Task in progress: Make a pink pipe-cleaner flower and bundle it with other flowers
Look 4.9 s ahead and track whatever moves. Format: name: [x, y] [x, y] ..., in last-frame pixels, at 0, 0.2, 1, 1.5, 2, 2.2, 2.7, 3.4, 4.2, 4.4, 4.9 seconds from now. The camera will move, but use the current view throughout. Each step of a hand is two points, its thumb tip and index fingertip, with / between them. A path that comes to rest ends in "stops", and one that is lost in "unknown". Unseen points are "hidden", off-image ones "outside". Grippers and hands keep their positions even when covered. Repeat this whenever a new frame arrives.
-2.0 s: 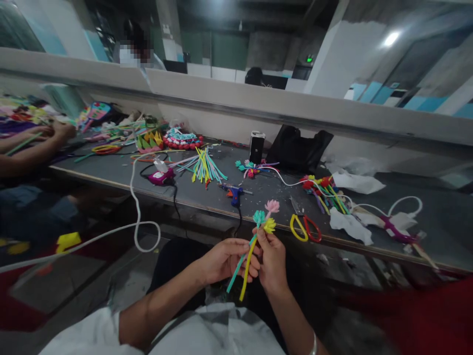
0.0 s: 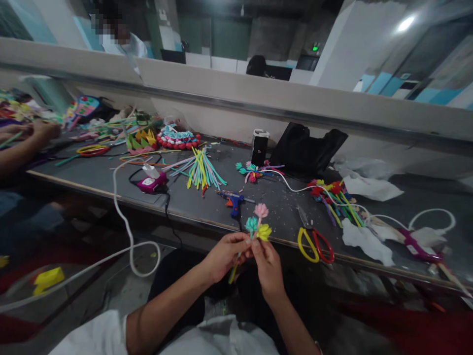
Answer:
bunch of pink, teal and yellow pipe-cleaner flowers: [254, 235] [249, 229] [248, 222] [244, 219] [259, 232] [260, 231] [260, 233] [270, 230] [269, 229] [271, 229] [267, 231]
left hand: [254, 243]/[252, 248] [251, 235]/[250, 239] [253, 227]/[250, 231] [247, 224]/[248, 227] [257, 238]/[256, 245] [259, 236]/[258, 245] [261, 240]/[261, 248] [269, 243]/[273, 247] [270, 239]/[266, 245] [265, 233]/[265, 245] [266, 243]/[264, 246]
right hand: [252, 243]/[247, 241] [244, 249]/[246, 234] [246, 264]/[244, 282] [249, 275]/[244, 277] [258, 237]/[255, 241] [259, 236]/[259, 239] [259, 236]/[257, 239] [271, 228]/[267, 228] [269, 231]/[263, 228] [266, 232]/[262, 233] [263, 235]/[261, 236]

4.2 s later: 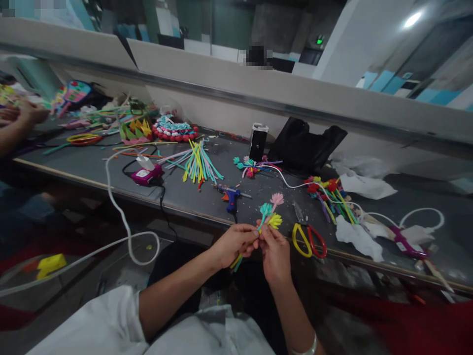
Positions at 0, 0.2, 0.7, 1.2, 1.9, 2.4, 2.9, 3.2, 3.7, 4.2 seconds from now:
bunch of pink, teal and yellow pipe-cleaner flowers: [264, 224] [266, 224] [262, 226] [255, 220] [251, 225] [246, 220] [210, 213] [197, 226] [198, 233] [194, 216]
left hand: [264, 234]/[260, 240] [259, 228]/[259, 239] [260, 238]/[258, 241] [253, 230]/[254, 230] [243, 229]/[246, 229] [241, 229]/[242, 230] [215, 223]/[215, 226] [198, 234]/[198, 241] [200, 238]/[203, 243] [199, 225]/[201, 228]
right hand: [263, 226]/[258, 223] [260, 227]/[257, 228] [258, 230]/[255, 231] [256, 233]/[253, 225] [247, 238]/[249, 230] [230, 242]/[229, 235] unknown

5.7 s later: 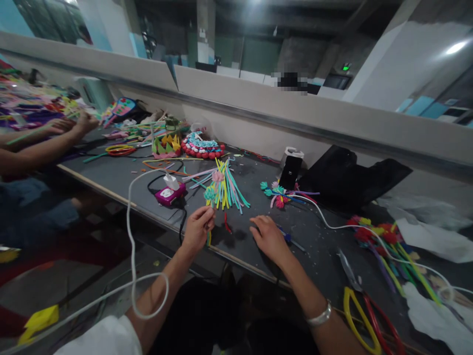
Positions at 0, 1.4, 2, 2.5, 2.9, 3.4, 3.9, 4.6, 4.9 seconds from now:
bunch of pink, teal and yellow pipe-cleaner flowers: [211, 202] [212, 203] [212, 201] [211, 202] [211, 202] [214, 200] [240, 235] [295, 278] [316, 301]
light blue pipe cleaner: hidden [235, 195] [233, 196] [234, 196] [232, 200] [230, 228] [259, 308] outside [377, 324]
left hand: [214, 211]/[214, 211] [214, 210]/[215, 211] [214, 210]/[214, 211] [214, 209]/[217, 211] [214, 210]/[216, 211] [214, 211]/[216, 211] [239, 248]/[241, 247] [298, 294]/[292, 295] [316, 317]/[311, 319]
right hand: [252, 228]/[249, 222] [235, 214]/[239, 209] [239, 218]/[235, 214] [240, 216]/[236, 213] [237, 218]/[233, 216] [243, 256]/[238, 257] [286, 341]/[276, 337] outside outside

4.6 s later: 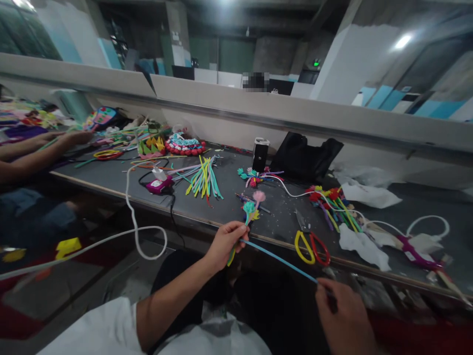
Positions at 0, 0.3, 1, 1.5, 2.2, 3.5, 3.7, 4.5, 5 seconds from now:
bunch of pink, teal and yellow pipe-cleaner flowers: [248, 219] [264, 232] [269, 234] [268, 231] [268, 230] [274, 240] [268, 231] [273, 237] [274, 243]
light blue pipe cleaner: [282, 260] [295, 234] [269, 262] [276, 268] [280, 258] [286, 263] [290, 263] [282, 270] [291, 265]
left hand: [248, 226]/[248, 231] [262, 239]/[262, 244] [264, 241]/[264, 247] [266, 238]/[265, 245] [262, 238]/[264, 245] [266, 245]/[266, 250] [263, 241]/[264, 244] [266, 245]/[266, 248] [265, 246]/[266, 249]
right hand: [323, 287]/[321, 280] [283, 274]/[283, 256] [270, 263]/[265, 256] [271, 263]/[264, 258] [277, 254]/[270, 245] [282, 257]/[274, 248] [283, 258]/[280, 252] [273, 255]/[270, 248] [278, 254]/[277, 251]

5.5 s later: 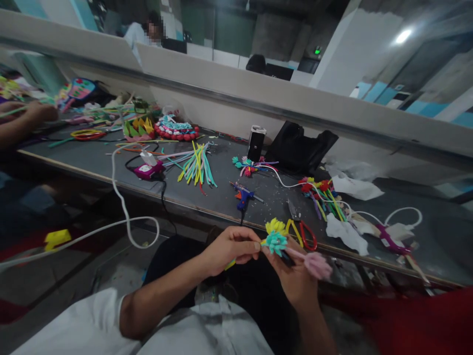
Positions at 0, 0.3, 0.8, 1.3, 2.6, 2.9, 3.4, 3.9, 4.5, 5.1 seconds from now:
bunch of pink, teal and yellow pipe-cleaner flowers: [271, 246] [270, 253] [282, 291] [259, 227] [272, 281] [269, 267] [266, 230] [275, 238] [272, 233] [268, 227]
light blue pipe cleaner: [284, 255] [279, 258] [270, 262] [303, 247] [262, 266] [261, 258] [279, 262] [275, 261] [269, 249] hidden
left hand: [264, 247]/[262, 251] [263, 256]/[262, 260] [269, 283]/[268, 284] [254, 232]/[251, 235] [263, 281]/[261, 290] [265, 266]/[261, 274] [256, 236]/[255, 239] [266, 247]/[265, 250] [266, 241]/[263, 242] [262, 230]/[260, 230]
right hand: [267, 247]/[268, 245] [271, 259]/[266, 254] [270, 254]/[270, 256] [256, 240]/[256, 246] [260, 258]/[259, 257] [260, 250]/[261, 253] [267, 254]/[261, 249] [268, 241]/[270, 240] [268, 237]/[269, 239] [265, 233]/[264, 233]

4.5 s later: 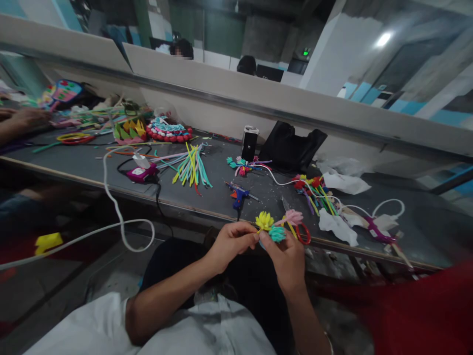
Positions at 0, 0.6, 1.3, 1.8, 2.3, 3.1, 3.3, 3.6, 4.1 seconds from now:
bunch of pink, teal and yellow pipe-cleaner flowers: [267, 229] [263, 224] [254, 225] [253, 221] [253, 219] [260, 242] [260, 246] [260, 257] [261, 251]
light blue pipe cleaner: [265, 245] hidden hidden hidden hidden hidden hidden hidden [278, 276]
left hand: [261, 236]/[259, 238] [257, 226]/[255, 226] [249, 224]/[245, 223] [248, 222]/[245, 224] [246, 221]/[245, 222] [254, 241]/[249, 246] [254, 245]/[249, 247] [256, 253]/[250, 252] [256, 247]/[250, 248]

